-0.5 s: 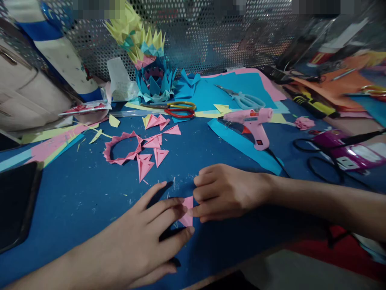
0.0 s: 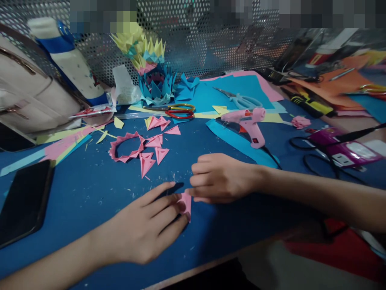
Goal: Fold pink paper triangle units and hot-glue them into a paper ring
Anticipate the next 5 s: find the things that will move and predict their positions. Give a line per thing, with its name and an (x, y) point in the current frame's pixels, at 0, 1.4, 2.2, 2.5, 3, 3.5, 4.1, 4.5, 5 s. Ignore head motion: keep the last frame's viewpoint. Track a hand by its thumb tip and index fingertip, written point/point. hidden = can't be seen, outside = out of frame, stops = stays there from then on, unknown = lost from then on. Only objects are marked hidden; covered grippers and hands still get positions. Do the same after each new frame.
pink folded paper triangle: (186, 205) (185, 196) (186, 193) (185, 194) (184, 193) (186, 193) stops
left hand: (177, 226)/(188, 217) (164, 229)/(183, 217) (176, 230)/(185, 202) (178, 227)/(184, 200) (176, 221)/(182, 195) (174, 211)/(182, 195) (175, 215)/(182, 195) stops
right hand: (194, 198)/(192, 192) (190, 185)/(195, 188) (188, 184)/(187, 184) (187, 191)/(188, 191) (191, 193)/(190, 193) (187, 186)/(184, 178) (189, 183)/(192, 186) (191, 189)/(192, 188) (191, 188)/(190, 187)

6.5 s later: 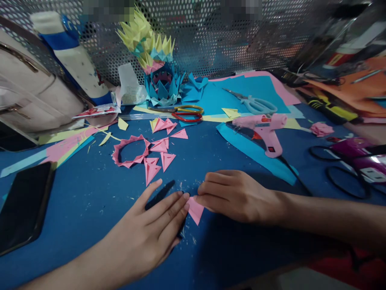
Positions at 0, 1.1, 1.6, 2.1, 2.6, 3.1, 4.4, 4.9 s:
left hand: (183, 232)/(192, 209) (182, 235)/(188, 206) (182, 235)/(190, 208) (180, 237)/(190, 208) (181, 237)/(189, 210) (180, 237)/(190, 209) (182, 238)/(192, 210) (181, 240)/(192, 211)
right hand: (204, 199)/(201, 201) (201, 208)/(188, 200) (200, 205)/(189, 197) (200, 206)/(188, 199) (198, 206)/(185, 197) (200, 200)/(195, 196) (203, 198)/(202, 200) (206, 205)/(215, 202)

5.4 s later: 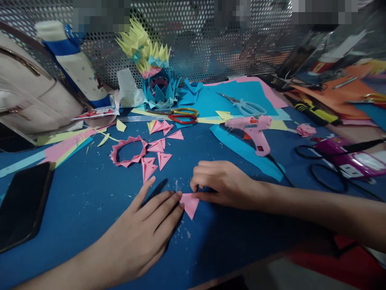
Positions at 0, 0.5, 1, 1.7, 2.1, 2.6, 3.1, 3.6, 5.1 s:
pink folded paper triangle: (190, 204) (190, 206) (188, 205) (189, 203) (190, 206) (191, 212) (192, 229) (196, 225) (197, 221)
left hand: (174, 234)/(186, 208) (174, 232)/(185, 208) (176, 232)/(187, 207) (173, 229)/(185, 207) (172, 215)/(184, 204) (179, 205)/(185, 200) (186, 218)/(188, 220) (182, 214)/(187, 219) (177, 219)/(181, 225)
right hand: (191, 197)/(197, 192) (191, 195)/(192, 195) (196, 202)/(200, 202) (202, 204)/(212, 201) (203, 206)/(200, 204) (200, 205)/(198, 203) (192, 227)/(207, 216) (203, 222)/(204, 214) (202, 217)/(194, 209)

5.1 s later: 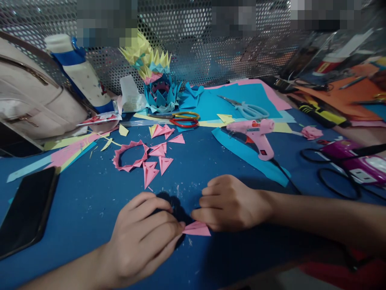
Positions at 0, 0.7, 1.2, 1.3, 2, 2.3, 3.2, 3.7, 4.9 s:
pink folded paper triangle: (198, 229) (197, 228) (185, 234) (183, 233) (181, 175) stops
pink spiky paper ring: (131, 156) (131, 156) (131, 156) (131, 156) (131, 154) (121, 156) (112, 154) (106, 152) (106, 152)
left hand: (178, 226)/(182, 232) (177, 229)/(184, 230) (162, 240)/(171, 232) (162, 243)/(171, 231) (133, 167)/(133, 165) (127, 164)/(127, 162) (139, 144)/(155, 145) (150, 146)/(167, 149) (146, 148)/(165, 151)
right hand: (203, 224)/(196, 215) (203, 224)/(190, 211) (193, 216)/(189, 215) (186, 213)/(191, 212) (184, 155)/(180, 152) (161, 212)/(150, 196) (183, 157)/(173, 153) (185, 160)/(172, 157) (185, 157)/(174, 157)

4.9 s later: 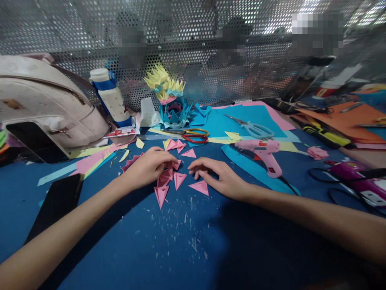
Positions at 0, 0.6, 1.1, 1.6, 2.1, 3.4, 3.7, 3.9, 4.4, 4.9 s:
pink spiky paper ring: (130, 164) (130, 164) (130, 164) (130, 164) (130, 164) (130, 164) (130, 164) (130, 164) (141, 162) (141, 163)
left hand: (163, 161)/(179, 165) (165, 161)/(182, 158) (161, 159)/(174, 155) (161, 157)/(170, 154) (160, 156)/(166, 153) unknown
right hand: (199, 172)/(189, 171) (195, 174)/(186, 158) (196, 173)/(186, 160) (197, 172)/(188, 163) (198, 172)/(190, 166) (196, 175)/(192, 181) (198, 177)/(192, 182) (198, 181)/(184, 177) (194, 183)/(181, 176) (195, 182)/(183, 180)

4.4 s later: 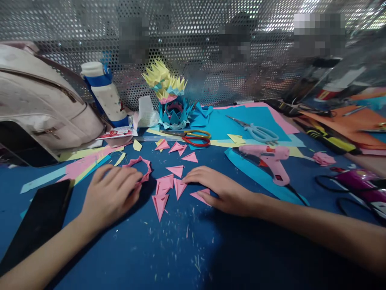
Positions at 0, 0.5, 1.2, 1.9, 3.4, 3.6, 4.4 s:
pink spiky paper ring: (138, 169) (139, 170) (176, 198) (175, 193) (157, 181) stops
left hand: (140, 183)/(143, 178) (140, 179)/(138, 182) (162, 204)/(170, 209) (155, 183)/(166, 173) (148, 196)/(156, 201) (146, 196)/(155, 203) (147, 198)/(155, 205)
right hand: (197, 193)/(182, 185) (198, 193)/(185, 190) (199, 208)/(186, 198) (199, 197)/(194, 199) (267, 165)/(268, 167) unknown

